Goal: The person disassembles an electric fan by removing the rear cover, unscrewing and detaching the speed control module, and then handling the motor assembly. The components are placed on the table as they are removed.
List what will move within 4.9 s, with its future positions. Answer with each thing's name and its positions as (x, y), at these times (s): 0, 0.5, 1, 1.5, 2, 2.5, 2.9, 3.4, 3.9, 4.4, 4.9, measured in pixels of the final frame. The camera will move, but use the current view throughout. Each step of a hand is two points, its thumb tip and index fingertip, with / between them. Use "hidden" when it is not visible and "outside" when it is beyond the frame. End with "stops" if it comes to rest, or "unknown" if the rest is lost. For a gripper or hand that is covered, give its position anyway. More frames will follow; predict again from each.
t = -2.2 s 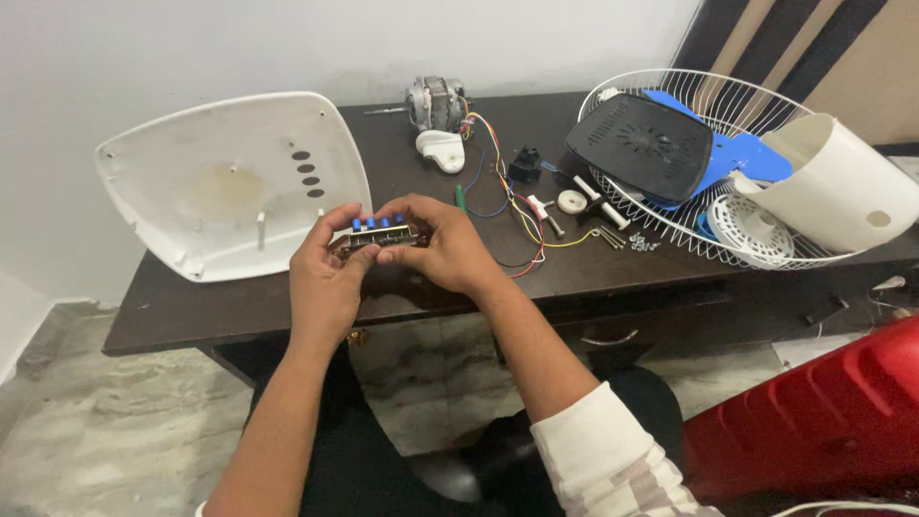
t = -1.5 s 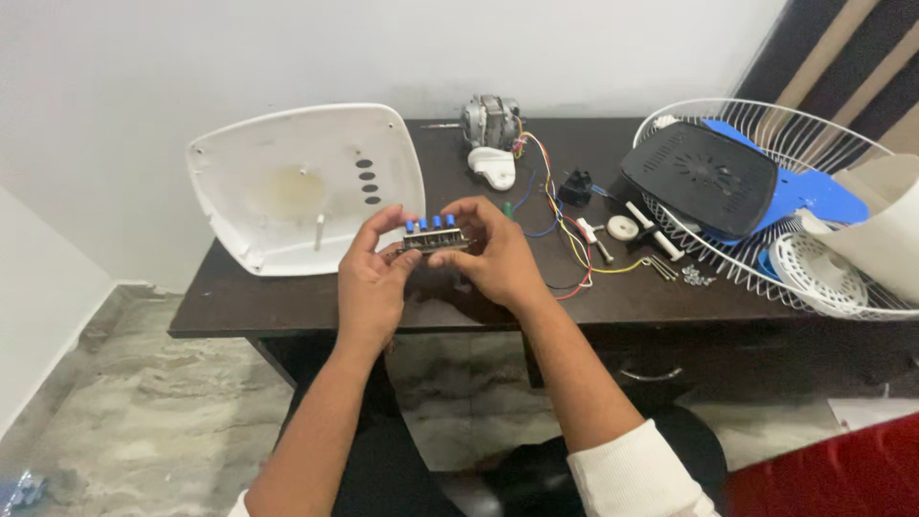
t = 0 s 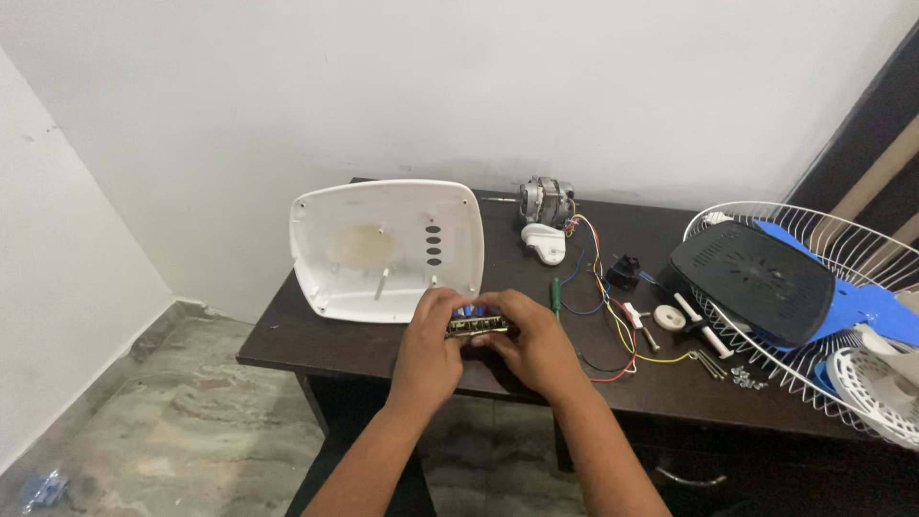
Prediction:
speed switch module with blue buttons: (477, 323) (478, 321) (475, 328) (472, 329) (479, 338) (483, 343) (473, 349) (483, 342) (505, 324) (761, 314) (838, 378)
left hand: (458, 338)/(468, 302) (452, 339)/(466, 305) (457, 346)/(469, 315) (452, 341)/(469, 313) (467, 358)/(473, 320) (467, 364)/(479, 319) (455, 364)/(483, 328) (464, 362)/(482, 311) (456, 346)/(457, 287) (453, 343)/(446, 292) (454, 347)/(450, 297)
right hand: (478, 340)/(479, 301) (481, 341)/(477, 301) (482, 348)/(479, 310) (494, 351)/(481, 313) (493, 371)/(491, 325) (503, 370)/(495, 329) (498, 375)/(490, 330) (505, 365)/(493, 325) (510, 354)/(515, 317) (727, 344)/(781, 336) (811, 388)/(857, 405)

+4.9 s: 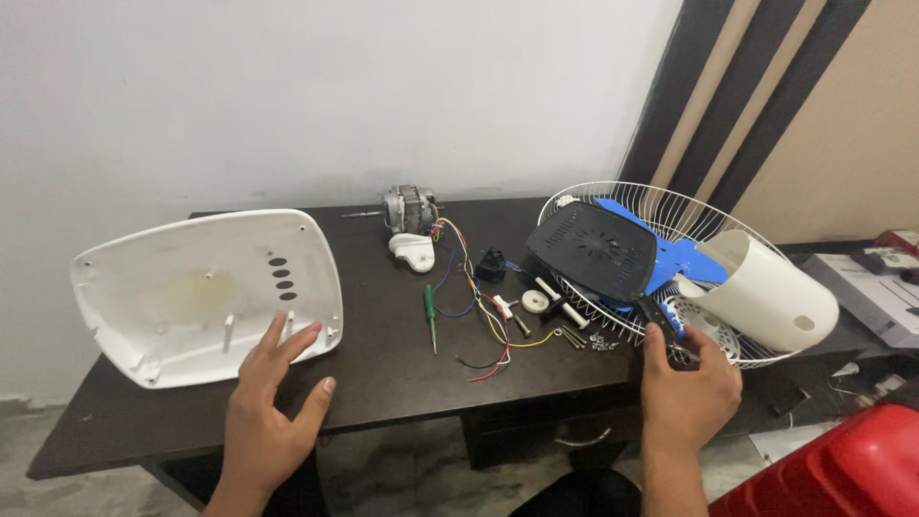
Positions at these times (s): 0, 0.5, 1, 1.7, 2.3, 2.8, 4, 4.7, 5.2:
white plastic fan base: (210, 297) (210, 297) (210, 313) (136, 341) (50, 343) (37, 343) (204, 314) (240, 301) (253, 301)
left hand: (331, 385)/(314, 333) (354, 423)/(345, 373) (382, 440)/(380, 425) (260, 373)/(181, 329) (87, 410)/(84, 410) (26, 411)/(40, 390) (275, 406)/(251, 340) (220, 297)/(158, 280) (162, 293)/(179, 334)
right hand: (654, 334)/(688, 339) (606, 349)/(624, 338) (325, 322)/(340, 269) (284, 392)/(295, 378) (312, 346)/(336, 293) (314, 341)/(332, 290) (274, 376)/(309, 290) (280, 361)/(305, 294) (307, 338)/(335, 287)

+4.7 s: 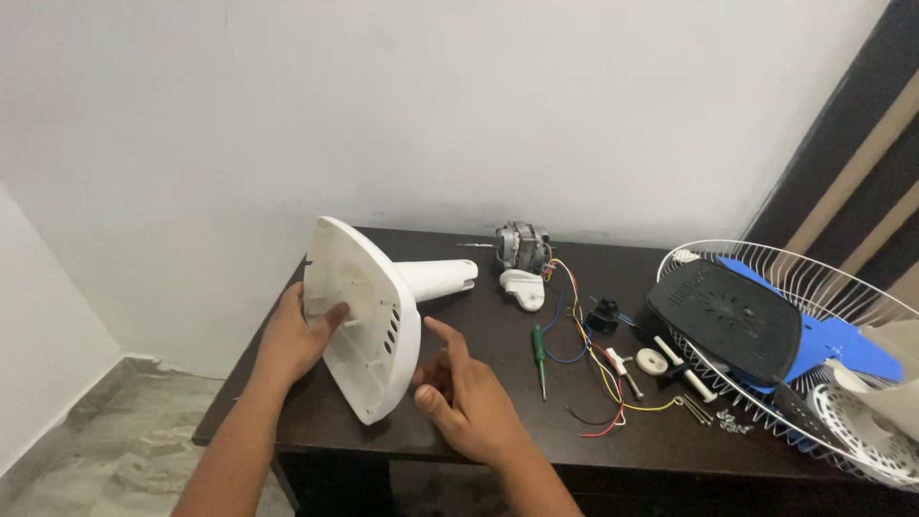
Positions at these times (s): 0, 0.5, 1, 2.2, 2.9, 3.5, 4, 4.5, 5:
white plastic fan base: (365, 313) (388, 322) (402, 315) (387, 323) (381, 327) (390, 309) (373, 298) (380, 291) (382, 313)
left hand: (347, 305)/(298, 280) (304, 294)/(305, 331) (287, 289)/(293, 329) (317, 309)/(300, 313) (300, 313)/(261, 298) (315, 321)/(283, 302) (317, 338)/(288, 311) (345, 348)/(263, 297) (357, 353)/(269, 299)
right hand: (413, 389)/(432, 322) (434, 368)/(458, 319) (492, 332)/(527, 309) (473, 336)/(483, 315) (443, 372)/(466, 319) (471, 375)/(489, 311) (461, 354)/(468, 334) (533, 261)/(542, 241) (486, 259)/(537, 228)

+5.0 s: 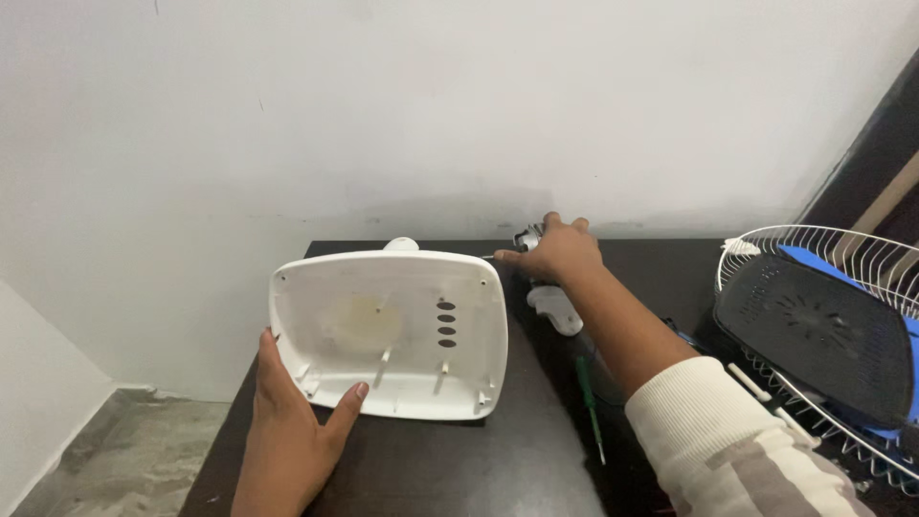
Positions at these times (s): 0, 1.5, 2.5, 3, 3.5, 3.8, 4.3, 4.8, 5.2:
white plastic fan base: (388, 333) (370, 305) (385, 502) stops
metal fan motor with bracket and wires: (540, 247) hidden outside outside outside outside outside outside outside
left hand: (362, 378)/(257, 323) (342, 342)/(262, 300) outside outside outside outside outside outside outside

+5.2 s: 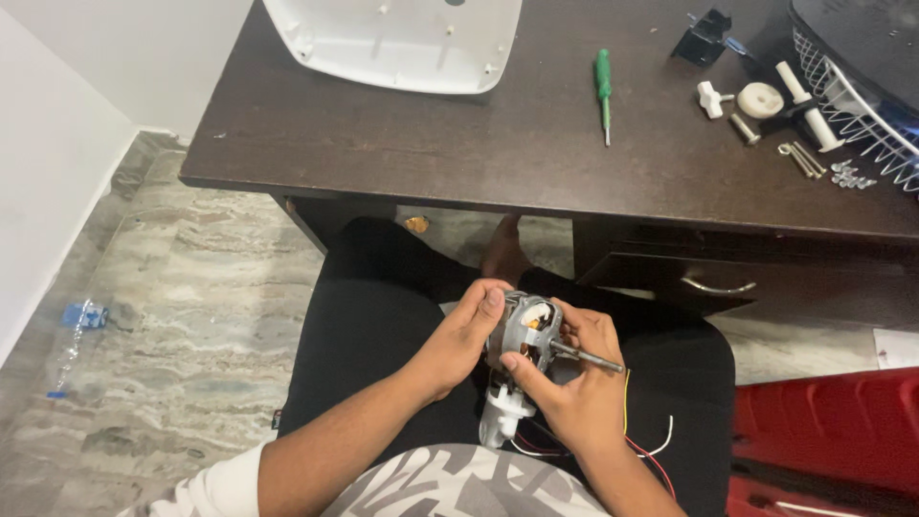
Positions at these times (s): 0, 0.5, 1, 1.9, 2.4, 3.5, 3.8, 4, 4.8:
metal fan motor with bracket and wires: (524, 333) (526, 329) (535, 325) (528, 332) (514, 327) (504, 320) (505, 317) (505, 328) (494, 351)
left hand: (496, 290)/(517, 297) (486, 291)/(515, 294) (501, 303)/(528, 281) (522, 337)/(512, 287) (513, 343)/(522, 289) (499, 331)/(508, 274) (501, 340)/(509, 274) (506, 351)/(513, 278) (504, 358)/(511, 303)
right hand: (510, 357)/(555, 301) (516, 360)/(556, 299) (521, 358)/(567, 302) (535, 356)/(554, 303) (517, 362)/(539, 293) (511, 364)/(533, 285) (515, 369)/(536, 289) (514, 379)/(532, 298) (476, 416)/(516, 323)

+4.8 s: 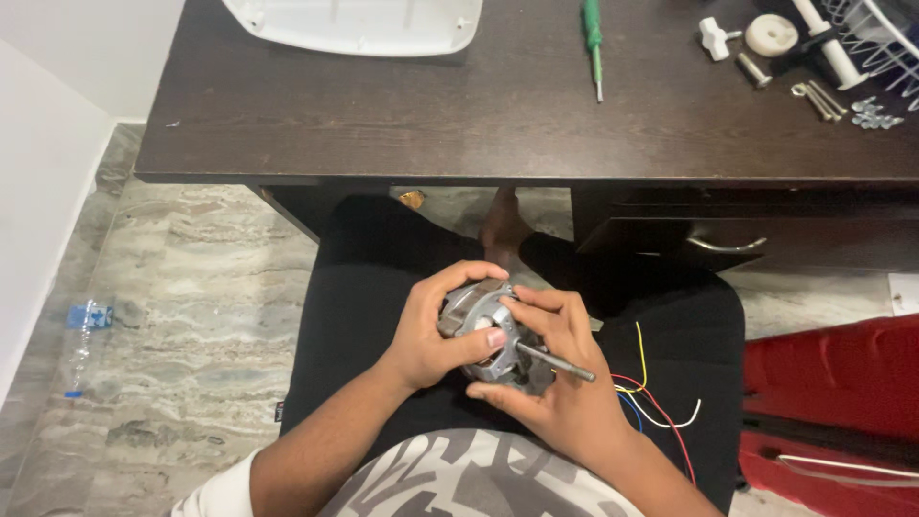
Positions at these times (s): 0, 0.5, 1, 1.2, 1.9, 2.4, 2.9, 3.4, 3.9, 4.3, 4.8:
metal fan motor with bracket and wires: (488, 330) (478, 338) (507, 303) (522, 293) (508, 313) (492, 313) (500, 314) (497, 303) (528, 294) (538, 279) (597, 254)
left hand: (499, 338)/(504, 279) (446, 333)/(500, 280) (477, 261)/(510, 252) (481, 261)/(511, 263) (510, 287)/(516, 290) (467, 265)/(515, 279) (481, 264)/(516, 279) (485, 258)/(507, 278) (491, 268)/(508, 270) (513, 284)/(521, 277) (518, 295)/(528, 273)
right hand: (474, 399)/(509, 300) (511, 354)/(498, 287) (524, 319)/(521, 277) (518, 311)/(549, 262) (485, 355)/(530, 287) (532, 350)/(530, 286) (500, 368)/(540, 297) (470, 343)/(530, 245) (531, 308)/(548, 263) (580, 288)/(551, 282) (635, 255)/(573, 253)

